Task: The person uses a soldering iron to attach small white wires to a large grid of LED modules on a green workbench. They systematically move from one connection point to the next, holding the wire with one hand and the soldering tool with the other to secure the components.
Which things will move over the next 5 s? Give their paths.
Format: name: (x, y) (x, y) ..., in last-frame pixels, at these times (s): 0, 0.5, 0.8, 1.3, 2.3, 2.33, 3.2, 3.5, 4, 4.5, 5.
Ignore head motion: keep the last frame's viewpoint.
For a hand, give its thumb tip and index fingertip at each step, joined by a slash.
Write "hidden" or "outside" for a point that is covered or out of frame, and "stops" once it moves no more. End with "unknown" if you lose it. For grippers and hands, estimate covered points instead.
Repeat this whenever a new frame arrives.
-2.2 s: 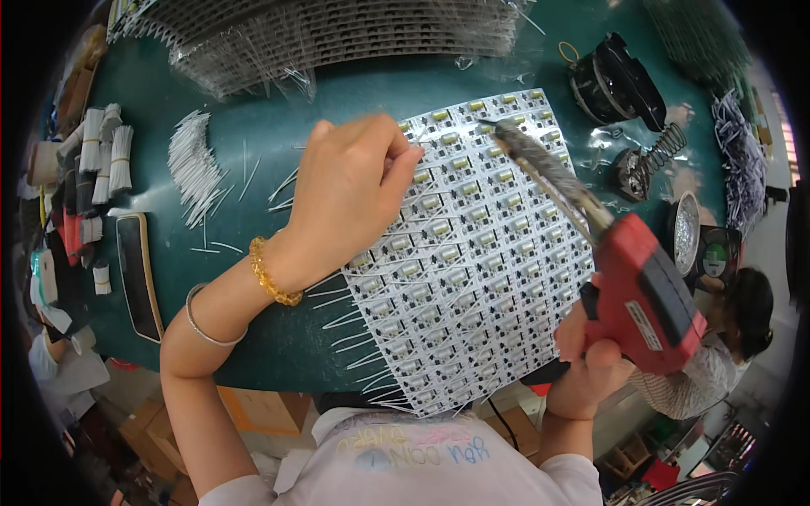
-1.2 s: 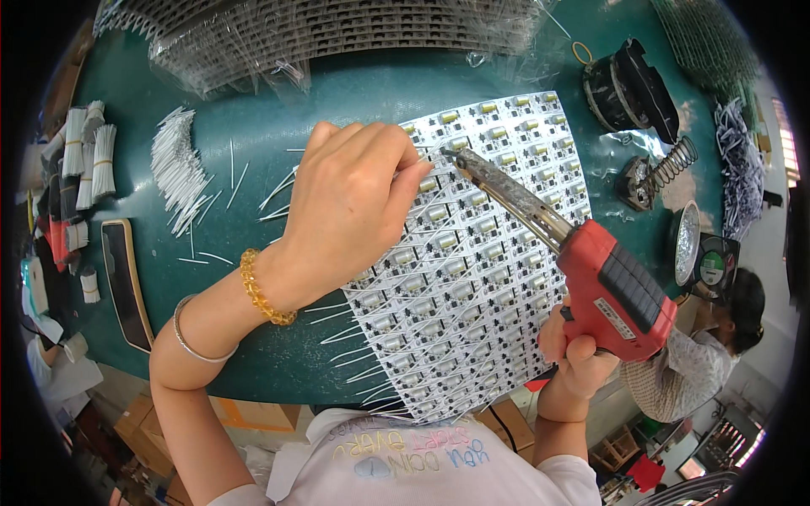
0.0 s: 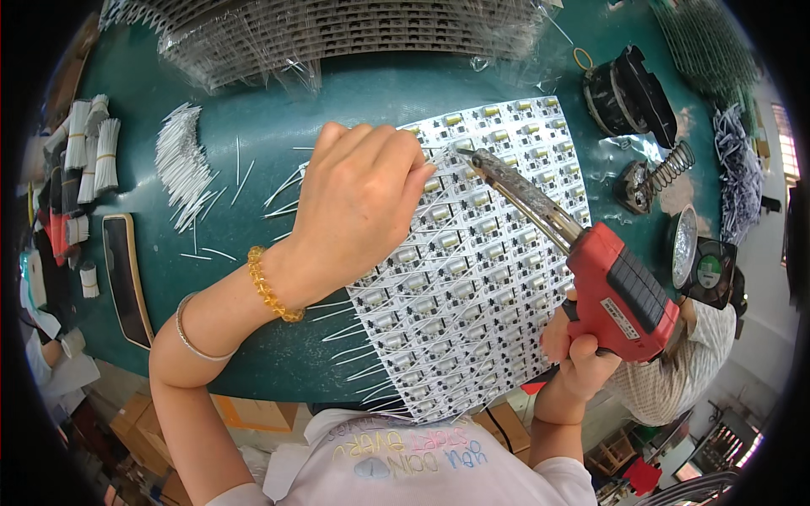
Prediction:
red soldering gun: (605, 269) (667, 311) (668, 275) (597, 226) (610, 227) (613, 227) (589, 236) (594, 236) (599, 237) (661, 261) (643, 231)
small bunch of white wires: (430, 158) (393, 141) (401, 92) (419, 104) (417, 100) (419, 95) (425, 125) (423, 125) (424, 124) (414, 79) (454, 90)
left hand: (423, 168)/(408, 176) (382, 139)/(364, 143) (397, 106)/(377, 111) (412, 115)/(391, 121) (408, 112)/(391, 116) (407, 109)/(391, 113) (414, 140)/(397, 142) (413, 140)/(398, 141) (414, 139)/(399, 141) (397, 98)/(385, 94) (445, 90)/(426, 93)
right hand: (556, 341)/(576, 293) (633, 387)/(658, 314) (628, 350)/(658, 297) (555, 300)/(569, 260) (581, 302)/(579, 251) (589, 304)/(580, 249) (548, 306)/(563, 271) (549, 310)/(565, 272) (572, 309)/(572, 258) (630, 335)/(644, 274) (622, 313)/(617, 246)

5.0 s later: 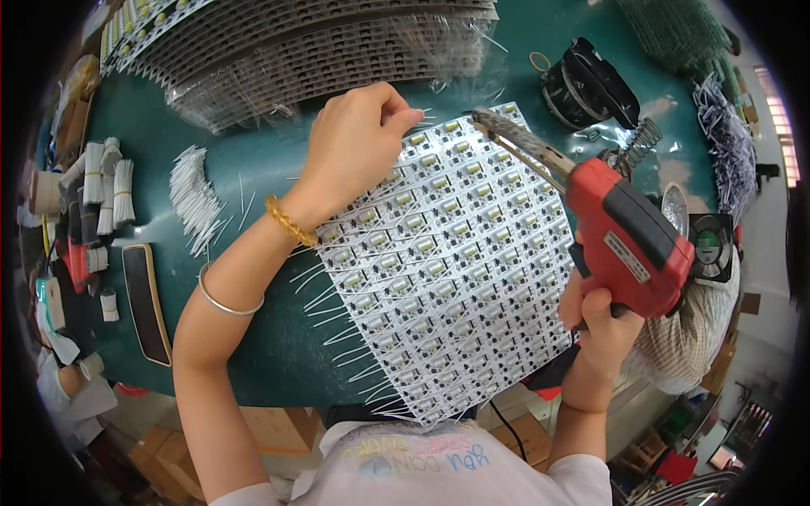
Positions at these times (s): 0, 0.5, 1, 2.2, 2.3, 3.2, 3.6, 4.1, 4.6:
red soldering gun: (610, 213) (582, 199) (585, 203) (585, 216) (585, 216) (591, 220) (576, 217) (583, 219) (614, 237)
small bunch of white wires: (421, 113) (426, 122) (425, 123) (429, 136) (428, 136) (430, 137) (430, 137) (430, 137) (435, 133)
left hand: (413, 115)/(397, 119) (415, 124)/(397, 131) (414, 125)/(397, 130) (425, 146)/(407, 149) (424, 147)/(408, 149) unknown
right hand: (593, 293)/(592, 233) (574, 266)/(556, 232) (571, 265)/(560, 232) (578, 279)/(561, 242) (576, 279)/(561, 244) (575, 284)/(565, 239) (562, 277)/(558, 241) (570, 279)/(564, 238) (597, 302)/(585, 248)

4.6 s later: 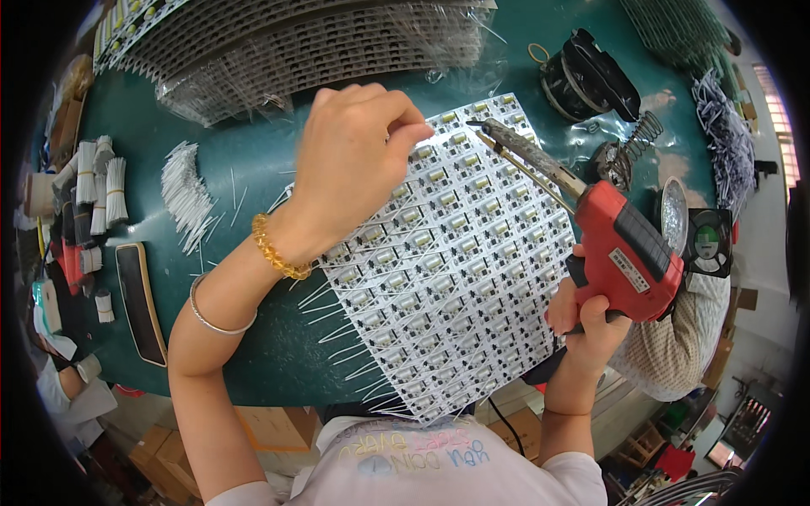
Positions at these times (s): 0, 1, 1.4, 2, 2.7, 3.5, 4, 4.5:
red soldering gun: (614, 231) (587, 226) (583, 225) (596, 225) (624, 262) (662, 293) (615, 236) (612, 240)
small bunch of white wires: (430, 125) (430, 141) (430, 141) (432, 142) hidden hidden hidden hidden
small bunch of white wires: hidden hidden hidden hidden (183, 191) (322, 189) (437, 151) (423, 151)
left hand: (419, 132)/(411, 131) (421, 142)/(408, 138) (422, 141)/(409, 137) (418, 142)/(409, 135) (186, 195)/(178, 187) (308, 191)/(301, 193) (427, 163)/(410, 166) (404, 160)/(396, 159)
right hand: (597, 298)/(584, 243) (576, 287)/(564, 250) (573, 285)/(561, 245) (584, 291)/(572, 245) (607, 326)/(591, 272) (629, 362)/(631, 288) (594, 314)/(593, 251) (591, 316)/(586, 254)

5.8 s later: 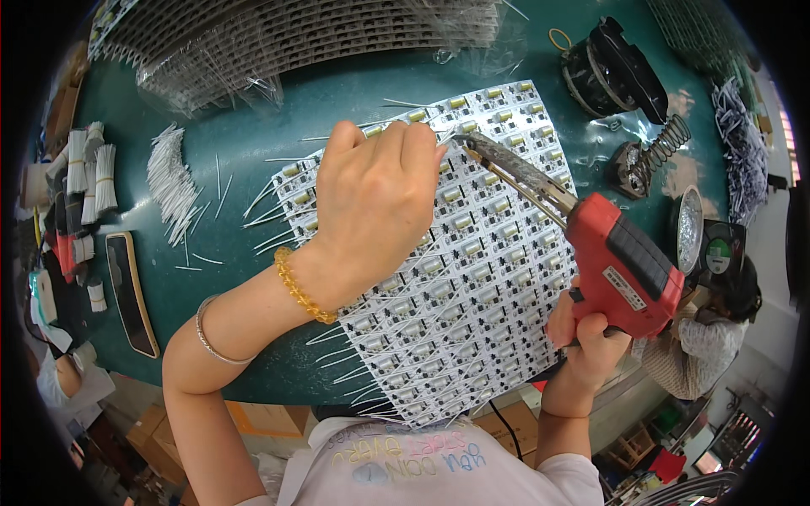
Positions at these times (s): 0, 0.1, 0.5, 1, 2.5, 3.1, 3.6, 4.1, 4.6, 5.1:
red soldering gun: (607, 243) (604, 246) (613, 247) (640, 281) (640, 278) (614, 273) (611, 271) (619, 281) (623, 301) (609, 286)
small bunch of white wires: (444, 140) (445, 141) (445, 139) (445, 143) (440, 129) (451, 164) (450, 165) (448, 163) (458, 171) (456, 172)
left hand: (435, 154)/(424, 161) (436, 153)/(425, 161) (438, 152)/(424, 161) (432, 155)/(417, 155) (429, 142)/(412, 145) (446, 175)/(430, 185) (443, 175)/(428, 186) (441, 174)/(427, 184) (449, 182)/(432, 187) (447, 179)/(428, 185)
right hand: (591, 320)/(583, 273) (586, 316)/(581, 274) (590, 320)/(591, 267) (620, 355)/(607, 279) (617, 352)/(610, 284) (576, 350)/(583, 298) (564, 339)/(582, 296) (579, 350)/(590, 299) (597, 377)/(592, 305) (580, 360)/(582, 308)

